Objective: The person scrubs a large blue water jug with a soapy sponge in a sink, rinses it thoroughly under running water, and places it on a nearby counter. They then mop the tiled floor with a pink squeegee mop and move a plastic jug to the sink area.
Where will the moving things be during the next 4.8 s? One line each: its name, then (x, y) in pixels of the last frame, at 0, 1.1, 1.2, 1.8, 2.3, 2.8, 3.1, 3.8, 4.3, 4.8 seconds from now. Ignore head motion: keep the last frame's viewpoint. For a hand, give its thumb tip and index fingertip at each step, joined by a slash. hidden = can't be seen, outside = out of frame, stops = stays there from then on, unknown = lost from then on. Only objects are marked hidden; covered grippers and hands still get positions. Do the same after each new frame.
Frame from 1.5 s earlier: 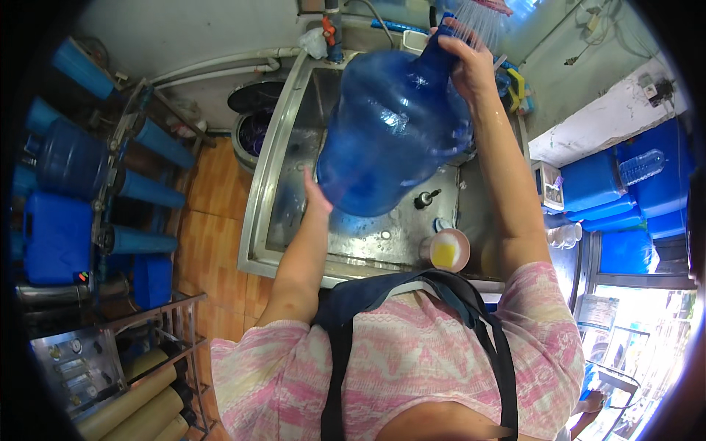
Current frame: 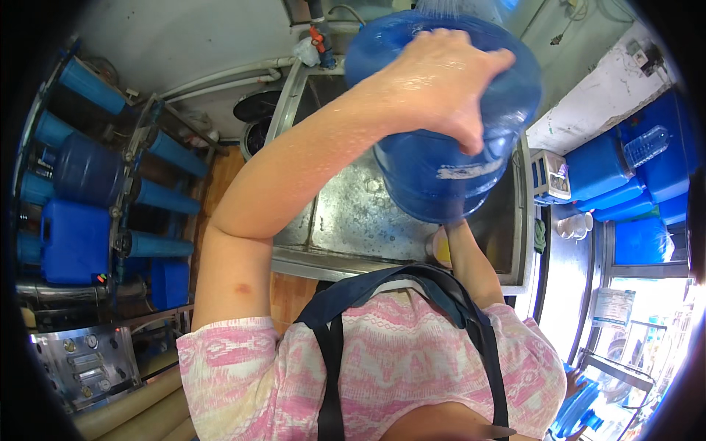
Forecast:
large blue water jug: (443, 123) (493, 112) (495, 89) (488, 108) (401, 137) (382, 153) (380, 156) (389, 149) (389, 156) (373, 186)
left hand: (462, 133)/(495, 61) (544, 164)/(553, 138) (552, 173)/(571, 141) (523, 185)/(551, 141) (362, 142)/(342, 81) (335, 157)/(332, 159) (392, 159)/(378, 113) (413, 142)/(379, 115) (350, 141)/(346, 134) (420, 189)/(426, 184)
right hand: (453, 175)/(444, 172) (453, 175)/(445, 172) (453, 174)/(446, 171) (450, 170)/(443, 166) (483, 170)/(477, 166) (426, 101)/(441, 93) (382, 116)/(399, 100) (383, 115)/(399, 112) (386, 134)/(389, 114) (377, 220)/(358, 196)

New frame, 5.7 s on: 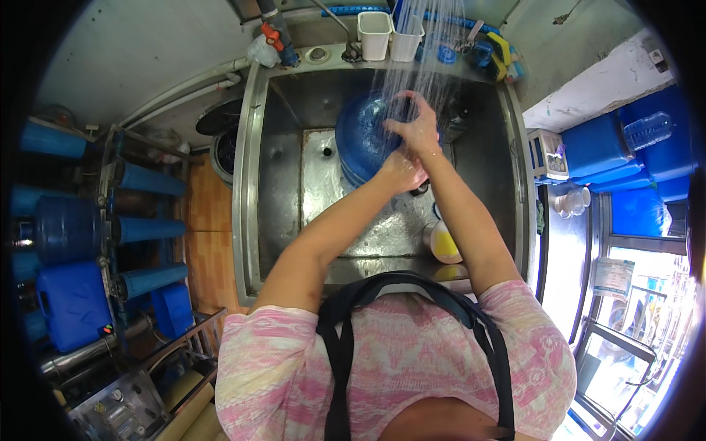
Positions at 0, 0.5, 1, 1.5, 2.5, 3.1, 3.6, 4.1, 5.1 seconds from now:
large blue water jug: (381, 138) (368, 159) (366, 136) (380, 150) (373, 131) (388, 116) (417, 156) (433, 142) (442, 138)
left hand: (427, 171)/(437, 148) (308, 134)/(318, 131) (303, 176)/(321, 172) (323, 188)/(342, 195) (286, 155)/(295, 137) (367, 185)/(401, 90) (387, 233)/(441, 179) (359, 165)/(351, 133) (372, 112)/(382, 106)
right hand: (388, 124)/(398, 98) (371, 116)/(373, 86) (385, 30)/(418, 12) (378, 66)/(369, 36) (508, 82)/(505, 80) (434, 142)/(413, 145) (496, 82)/(490, 75) (417, 100)/(405, 50) (448, 75)/(457, 55)

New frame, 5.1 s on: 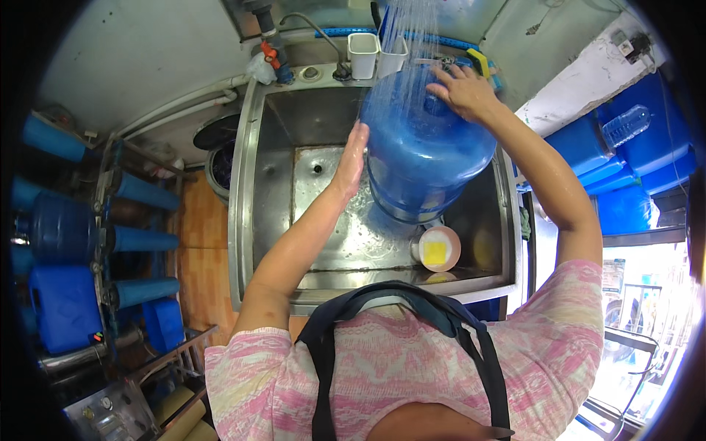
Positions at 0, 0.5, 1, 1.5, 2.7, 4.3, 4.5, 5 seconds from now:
large blue water jug: (425, 147) (413, 163) (430, 146) (396, 161) (444, 174) (384, 173) (422, 216) (455, 171)
left hand: (360, 123)/(369, 119) (343, 90)/(377, 101) (369, 113)/(373, 105) (340, 100)/(352, 107) (371, 125)/(392, 119) (300, 145)/(335, 141) (322, 215)/(348, 212) (383, 156)/(393, 146)
right hand: (429, 88)/(437, 71) (367, 144)/(356, 105) (420, 99)/(418, 73) (338, 149)/(335, 115) (508, 188)/(514, 172) (479, 171)/(453, 144) (516, 184)/(472, 168) (534, 183)/(500, 161)

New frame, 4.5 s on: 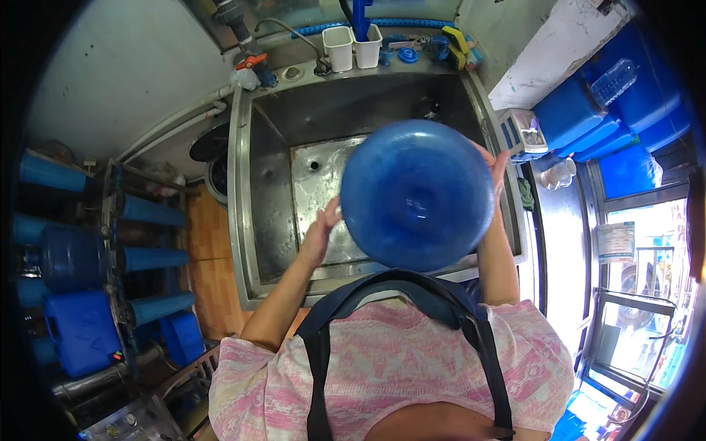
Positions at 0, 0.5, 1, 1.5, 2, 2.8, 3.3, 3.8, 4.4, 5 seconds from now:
large blue water jug: (417, 195) (447, 151) (378, 168) (463, 178) (390, 129) (473, 152) (389, 124) (372, 134) (381, 115) (528, 145)
left hand: (318, 206)/(344, 201) (369, 140)/(380, 130) (291, 165)/(324, 158) (385, 212)/(399, 186) (297, 123)/(333, 120) (368, 217)/(384, 204) (309, 136)/(327, 138) (285, 151)/(312, 145) (344, 162)/(366, 159) (389, 113)/(406, 106)
right hand: (508, 151)/(461, 142) (527, 148)/(489, 132) (465, 155)/(436, 140) (521, 146)/(487, 139) (465, 133)/(442, 124) (495, 135)/(473, 136) (462, 144)/(442, 144) (387, 48)/(388, 40) (439, 119)/(426, 122) (528, 156)/(500, 140)

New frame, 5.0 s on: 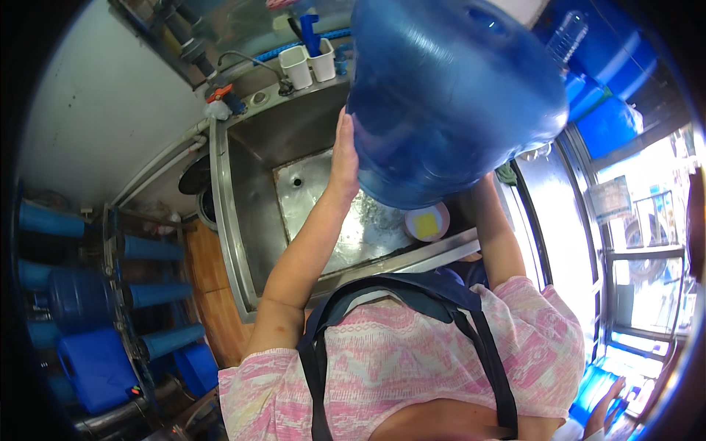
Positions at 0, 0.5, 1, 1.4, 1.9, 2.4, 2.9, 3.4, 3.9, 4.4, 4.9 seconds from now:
large blue water jug: (447, 101) (392, 158) (391, 165) (428, 185) (594, 305) (610, 343) (600, 337) (597, 373) stops
small blue jug cap: (362, 61) (362, 61) (362, 61) (362, 61) (362, 61) (362, 61) (362, 61) (362, 61) (362, 61) (362, 61) (348, 108)
left hand: (340, 114)/(359, 106) (308, 163)/(332, 149) (299, 146)/(321, 135) (306, 146)/(328, 134) (540, 164)/(530, 139) (548, 325)/(581, 273) (536, 309)/(548, 290) (399, 229)/(392, 207) (278, 196)/(265, 180) (244, 126)/(236, 107) (241, 100)/(227, 90)
right hand: (491, 128)/(462, 120) (457, 165)/(436, 155) (463, 165)/(439, 157) (472, 179)/(454, 161) (613, 243)/(591, 218) (603, 338)/(598, 316) (531, 318)/(535, 311) (555, 240)/(558, 235) (381, 160)/(382, 138) (364, 92)/(363, 66) (344, 113)/(352, 107)

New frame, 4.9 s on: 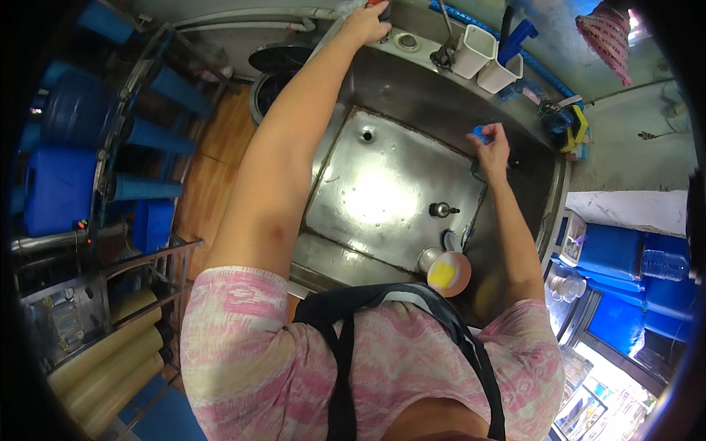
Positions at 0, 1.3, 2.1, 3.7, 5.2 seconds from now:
small blue jug cap: (482, 135) (446, 160) hidden hidden (472, 413)
left hand: (388, 27)/(381, 4) outside/(369, 4) (489, 116)/(490, 100) (338, 214)/(336, 190) (442, 303)/(431, 281)
right hand: (473, 133)/(483, 134) (451, 141)/(442, 141) (455, 203)/(458, 201) (434, 244)/(437, 230) (473, 390)/(476, 402)

